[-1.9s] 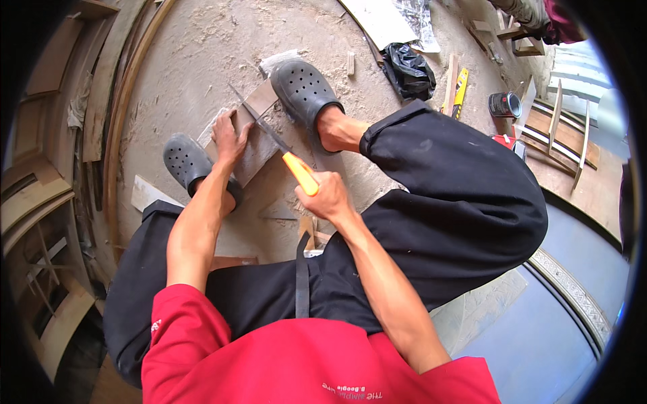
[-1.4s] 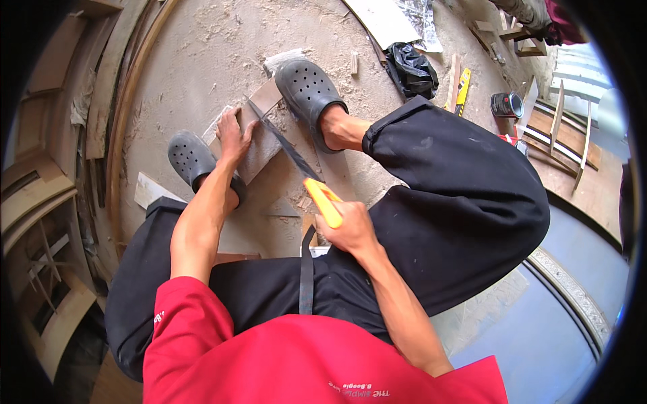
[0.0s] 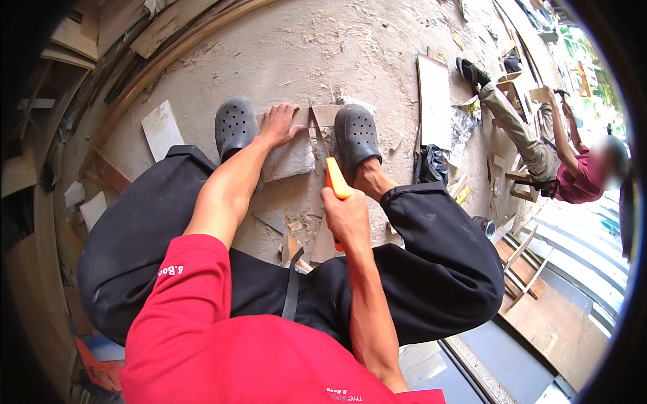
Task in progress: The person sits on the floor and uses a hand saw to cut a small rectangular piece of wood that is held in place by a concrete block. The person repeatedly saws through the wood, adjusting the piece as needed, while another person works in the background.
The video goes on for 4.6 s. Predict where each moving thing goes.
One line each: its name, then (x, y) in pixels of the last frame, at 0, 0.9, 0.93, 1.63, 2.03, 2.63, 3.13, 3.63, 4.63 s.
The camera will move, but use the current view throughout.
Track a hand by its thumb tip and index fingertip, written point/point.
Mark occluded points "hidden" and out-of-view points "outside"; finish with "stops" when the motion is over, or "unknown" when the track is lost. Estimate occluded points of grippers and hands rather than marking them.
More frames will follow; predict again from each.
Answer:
hand saw with yellow-orange handle: (329, 162) (334, 172) (338, 171) (317, 170) (330, 178) (330, 177) (326, 171) (322, 161) (324, 148)
right hand: (326, 193)/(329, 205) (337, 210)/(339, 222) (340, 210)/(341, 222) (317, 212)/(322, 222) (325, 221)/(331, 231) (330, 217)/(333, 226) (323, 210)/(325, 219) (315, 197)/(318, 205) (323, 176)/(324, 184)

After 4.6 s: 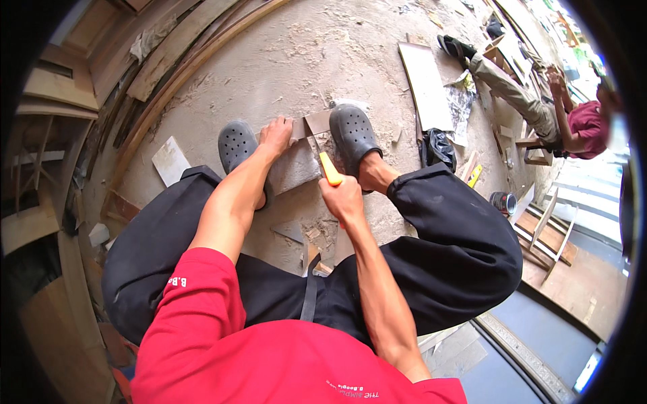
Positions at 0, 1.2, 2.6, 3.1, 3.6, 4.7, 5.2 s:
hand saw with yellow-orange handle: (320, 153) (330, 165) (318, 154) (320, 163) (325, 168) (315, 154) (335, 194)
right hand: (324, 179)/(328, 187) (333, 198)/(337, 206) (317, 186)/(319, 188) (319, 196)/(325, 203) (330, 200)/(336, 209) (317, 182)/(322, 187) (341, 238)/(346, 243)

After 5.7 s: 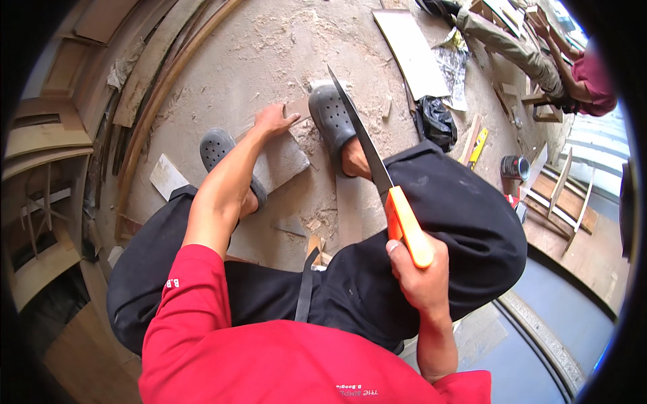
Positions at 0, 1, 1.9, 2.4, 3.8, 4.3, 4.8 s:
hand saw with yellow-orange handle: (382, 180) (355, 150) (374, 160) (420, 144) (360, 130) (314, 165) (317, 173)
short wooden plank, brown and grey faces: (280, 117) (210, 78) (268, 134) (307, 164) (279, 143) (286, 139) (285, 139)
left hand: (299, 118)/(283, 108) (172, 33)/(192, 49) (208, 60)/(298, 58) (308, 78)/(333, 111) (293, 150)/(282, 128) (294, 130)/(288, 126) (290, 131)/(287, 128)
right hand: (392, 244)/(397, 254) (363, 229)/(370, 239) (369, 238)/(372, 241) (377, 217)/(391, 228) (361, 168)/(359, 177) (318, 204)/(331, 210) (323, 217)/(333, 222)

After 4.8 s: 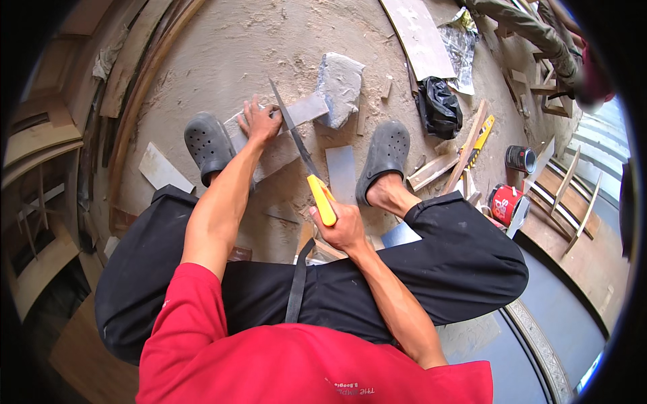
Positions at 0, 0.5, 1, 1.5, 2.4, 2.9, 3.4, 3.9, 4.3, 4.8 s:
hand saw with yellow-orange handle: (306, 162) (316, 159) (320, 159) (306, 158) (290, 151) (304, 163) (315, 150) (327, 150) (307, 157) (305, 157)
left hand: (281, 113)/(277, 109) (285, 115)/(279, 111) (295, 123)/(284, 116) (291, 117)/(282, 110) (280, 121)/(276, 110) (278, 115)/(274, 106) (289, 127)/(277, 103) (291, 125)/(286, 102) (284, 113)/(275, 102) (278, 110)/(271, 104)
right hand: (312, 210)/(324, 215) (327, 206)/(336, 213) (332, 214)/(343, 223) (314, 206)/(325, 208) (291, 198)/(303, 204) (310, 207)/(326, 216) (320, 198)/(330, 204) (328, 194)/(339, 202) (316, 200)/(323, 199) (316, 206)/(326, 207)

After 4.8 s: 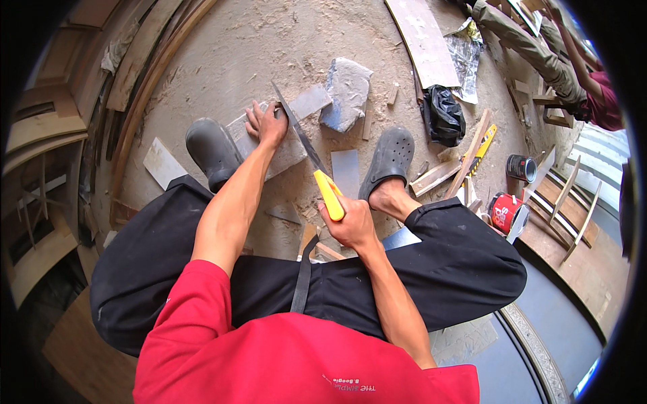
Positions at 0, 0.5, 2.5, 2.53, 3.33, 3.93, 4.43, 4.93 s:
hand saw with yellow-orange handle: (312, 158) (315, 164) (311, 148) (307, 143) (302, 148) (292, 151) (296, 149) (300, 148)
left hand: (286, 111)/(278, 105) (286, 111)/(281, 106) (286, 107)/(279, 105) (286, 107)/(280, 104) (277, 107)/(270, 102) (275, 99)/(274, 102) (279, 102)/(277, 102) (282, 100)/(280, 103)
right hand: (321, 206)/(331, 208) (323, 212)/(332, 213) (323, 187)/(332, 194) (319, 181)/(329, 189) (312, 196)/(323, 199) (297, 207)/(308, 207) (296, 202)/(308, 203) (298, 198)/(310, 199)

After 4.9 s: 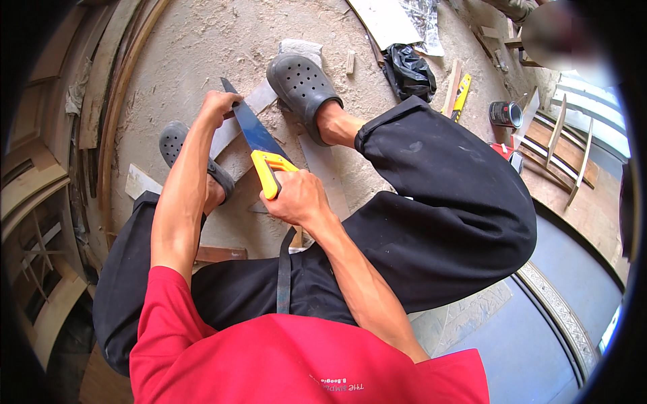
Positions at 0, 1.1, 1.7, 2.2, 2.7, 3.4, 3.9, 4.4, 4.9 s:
hand saw with yellow-orange handle: (258, 140) (267, 132) (260, 133) (263, 134) (266, 130) (260, 133) (266, 131) (263, 123) (268, 126)
left hand: (238, 96)/(237, 100) (248, 101)/(243, 101) (244, 105)/(240, 103) (245, 106)/(239, 104) (246, 106)/(241, 105) (248, 103)/(243, 103) (248, 103)/(243, 103) (253, 112)/(235, 99) (255, 112)/(239, 101)
right hand: (266, 190)/(279, 189) (284, 168)/(296, 174) (278, 172)/(291, 175) (280, 167)/(292, 172) (282, 160)/(295, 167) (276, 165)/(288, 170) (286, 164)/(300, 169) (284, 159)/(296, 165) (293, 163)/(305, 169)

